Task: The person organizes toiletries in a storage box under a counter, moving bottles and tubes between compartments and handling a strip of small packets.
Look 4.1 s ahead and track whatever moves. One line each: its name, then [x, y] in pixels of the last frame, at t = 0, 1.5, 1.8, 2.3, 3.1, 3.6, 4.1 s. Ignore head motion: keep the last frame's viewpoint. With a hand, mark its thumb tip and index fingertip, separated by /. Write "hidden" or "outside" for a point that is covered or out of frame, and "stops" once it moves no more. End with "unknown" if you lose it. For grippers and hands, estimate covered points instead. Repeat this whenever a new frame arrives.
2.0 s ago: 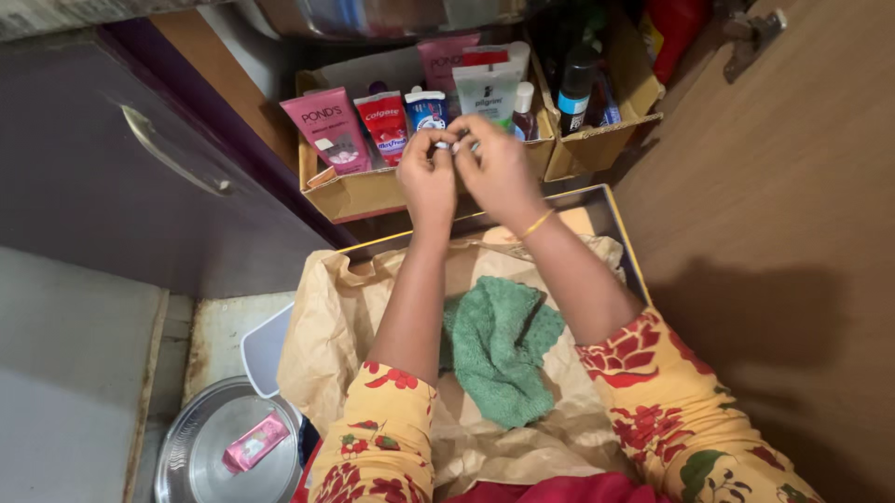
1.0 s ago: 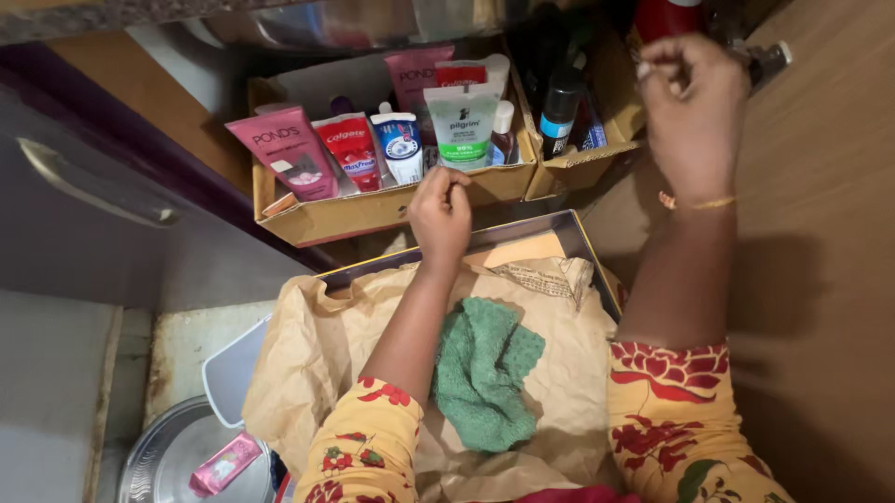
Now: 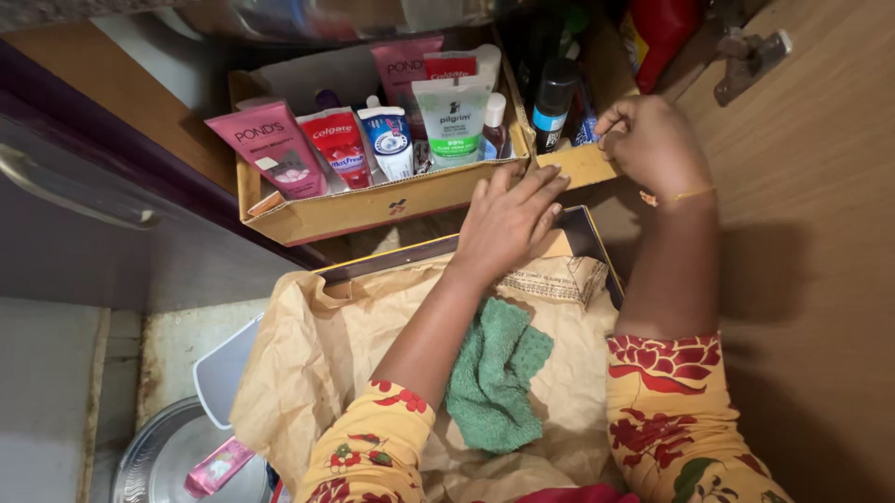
black spray can with blue band: [552, 108] [552, 108] [552, 108] [552, 108] [602, 100] [519, 137] [526, 149]
left hand: [557, 212]/[563, 178] [548, 226]/[562, 194] [548, 224]/[562, 193] [541, 230]/[560, 192] [543, 192]/[530, 153] [517, 176]/[486, 140] [517, 187]/[487, 163]
right hand: [609, 144]/[602, 134] [605, 151]/[608, 133] [604, 91]/[610, 86] [555, 102]/[596, 99] [593, 93]/[631, 71] [566, 102]/[590, 111] [591, 151]/[589, 137]

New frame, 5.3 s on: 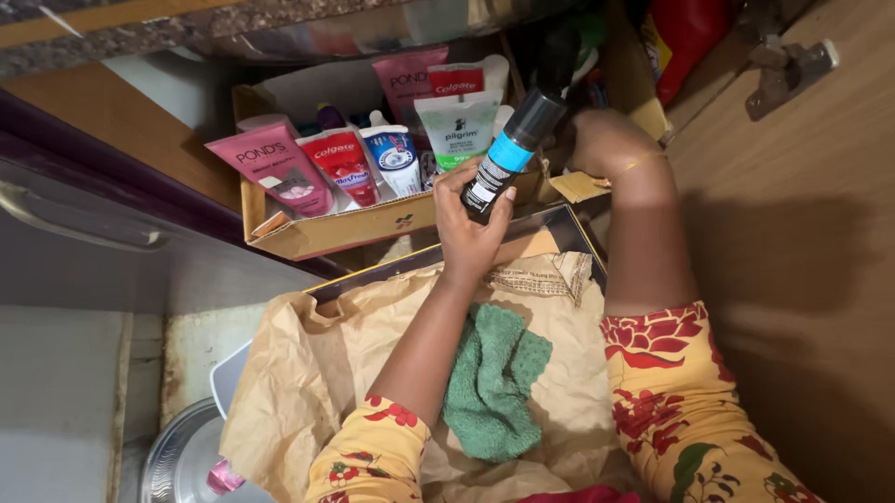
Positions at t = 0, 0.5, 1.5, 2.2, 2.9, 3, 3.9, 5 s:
black spray can with blue band: [512, 152] [511, 154] [511, 152] [511, 151] [515, 150] [514, 151] [524, 151] [592, 81]
left hand: [509, 192]/[474, 173] [509, 192]/[472, 172] [509, 192]/[474, 172] [509, 192]/[473, 171] [511, 192]/[475, 171] [512, 191]/[476, 169] [522, 191]/[486, 169] [558, 202]/[555, 162]
right hand: [572, 164]/[570, 140] [587, 150]/[584, 121] [594, 96]/[587, 84] [594, 103]/[594, 99] [585, 117]/[586, 97] [585, 120]/[587, 91] [597, 65]/[593, 43] [602, 69]/[624, 16]

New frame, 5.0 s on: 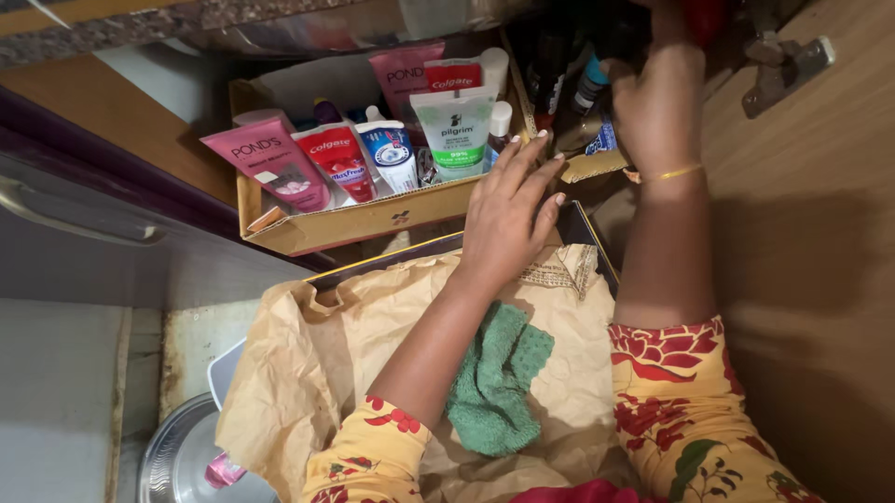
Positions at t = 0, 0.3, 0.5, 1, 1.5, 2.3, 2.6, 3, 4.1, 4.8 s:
black spray can with blue band: [597, 75] [607, 66] [602, 61] [601, 61] [598, 62] [605, 65] [590, 75] [570, 122] [563, 118] [521, 108]
left hand: [560, 198]/[558, 157] [558, 201]/[559, 163] [558, 203]/[559, 165] [556, 204]/[556, 171] [553, 206]/[554, 174] [552, 206]/[556, 174] [544, 209]/[553, 174] [538, 217]/[553, 177] [576, 160]/[540, 102] [544, 144]/[495, 110]
right hand: [608, 63]/[632, 8] [613, 81]/outside [589, 72]/outside [612, 75]/outside [590, 79]/outside [617, 88]/outside [595, 74]/[627, 4] [577, 129]/[581, 81] [562, 128]/[564, 70] [575, 123]/[590, 116]

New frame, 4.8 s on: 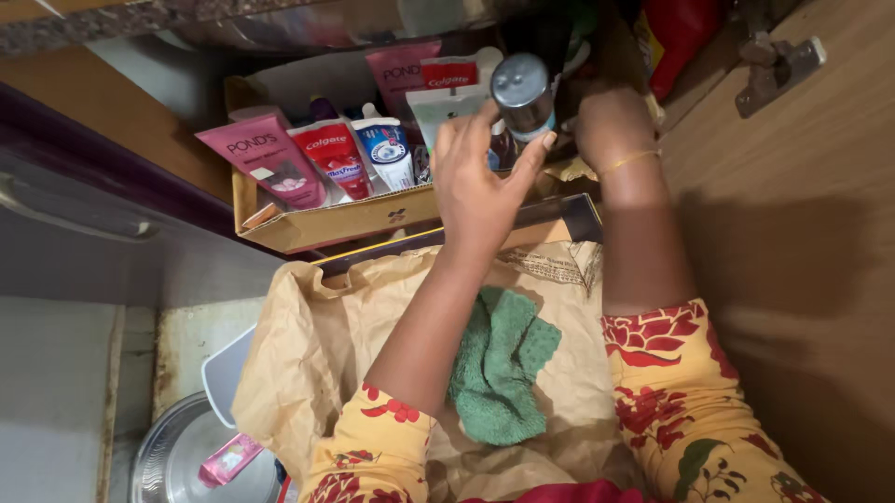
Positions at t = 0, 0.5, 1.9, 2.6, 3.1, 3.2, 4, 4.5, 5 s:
black spray can with blue band: [524, 103] [512, 110] [515, 111] [516, 113] [551, 97] [562, 96] [558, 110] [550, 115] [550, 113]
left hand: [546, 141]/[498, 105] [535, 145]/[487, 108] [538, 146]/[494, 112] [535, 149]/[490, 111] [562, 133]/[522, 87] [569, 129]/[533, 80] [524, 149]/[528, 132] stops
right hand: [578, 121]/[593, 113] [576, 117]/[604, 104] [574, 150]/[562, 120] [567, 149]/[563, 134] [584, 89]/[588, 34] [575, 98]/[584, 30] [559, 113]/[559, 48] [559, 131]/[547, 59] [551, 144]/[550, 56]

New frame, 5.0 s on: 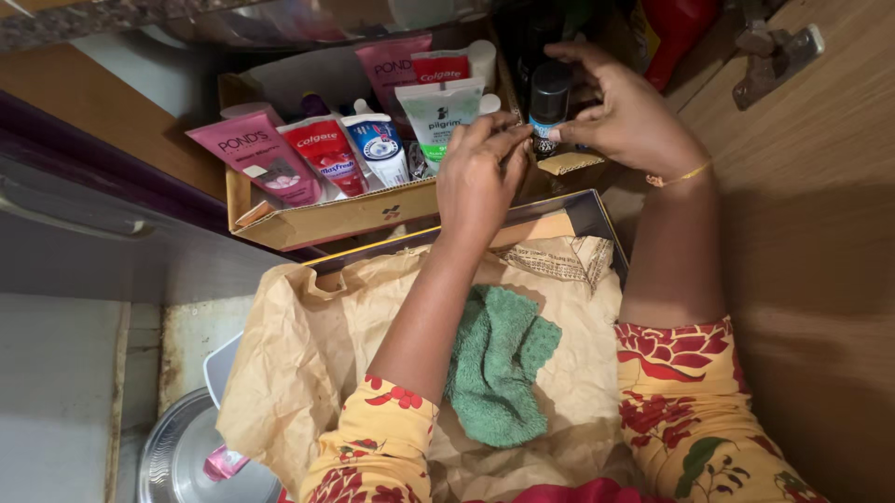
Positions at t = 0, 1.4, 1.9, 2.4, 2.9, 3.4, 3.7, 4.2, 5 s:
left hand: [523, 148]/[525, 127] [519, 152]/[526, 127] [518, 153]/[525, 127] [513, 151]/[524, 127] [494, 155]/[506, 141] [455, 164]/[465, 146] [434, 164]/[445, 145] [338, 158]/[344, 153] [233, 154]/[230, 132]
right hand: [550, 140]/[548, 52] [548, 136]/[546, 93] [544, 143]/[542, 98] [579, 127]/[583, 49] [631, 60]/[617, 34] [532, 94]/[515, 84] [557, 83]/[534, 73] [428, 169]/[418, 166] [400, 199]/[394, 200]

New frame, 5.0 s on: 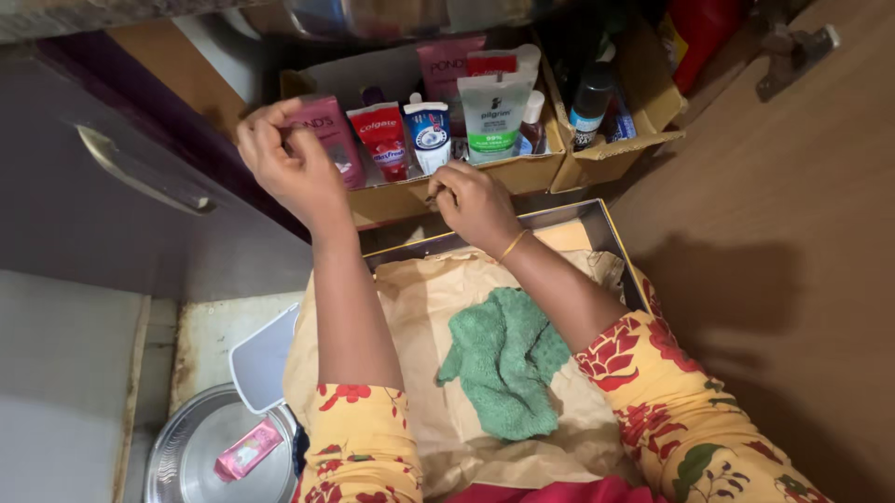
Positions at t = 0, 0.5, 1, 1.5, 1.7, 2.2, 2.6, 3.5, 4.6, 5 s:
pink Pond's face wash tube: [329, 137] [329, 137] [325, 147] [330, 157] [334, 161] [335, 164] [335, 161] [334, 157] [309, 187] [316, 184]
pale pink bottle with oval top: [318, 102] [318, 102] [318, 102] [318, 102] [318, 102] [318, 102] [337, 109] [329, 100] [306, 164] [338, 148]
left hand: [298, 134]/[300, 113] [319, 133]/[296, 98] [301, 124]/[295, 94] [304, 130]/[306, 127] [310, 138]/[315, 132] [313, 141]/[310, 129] [330, 103]/[324, 80] [324, 90]/[318, 81] [281, 175]/[277, 131] [285, 157]/[287, 135]
right hand: [443, 189]/[437, 190] [425, 196]/[417, 195] [418, 201]/[409, 200] [412, 168]/[403, 166] [389, 148]/[377, 136] [357, 143]/[348, 134] [360, 140]/[349, 131] [351, 141]/[352, 130] [334, 179]/[318, 146] [348, 172]/[335, 122]

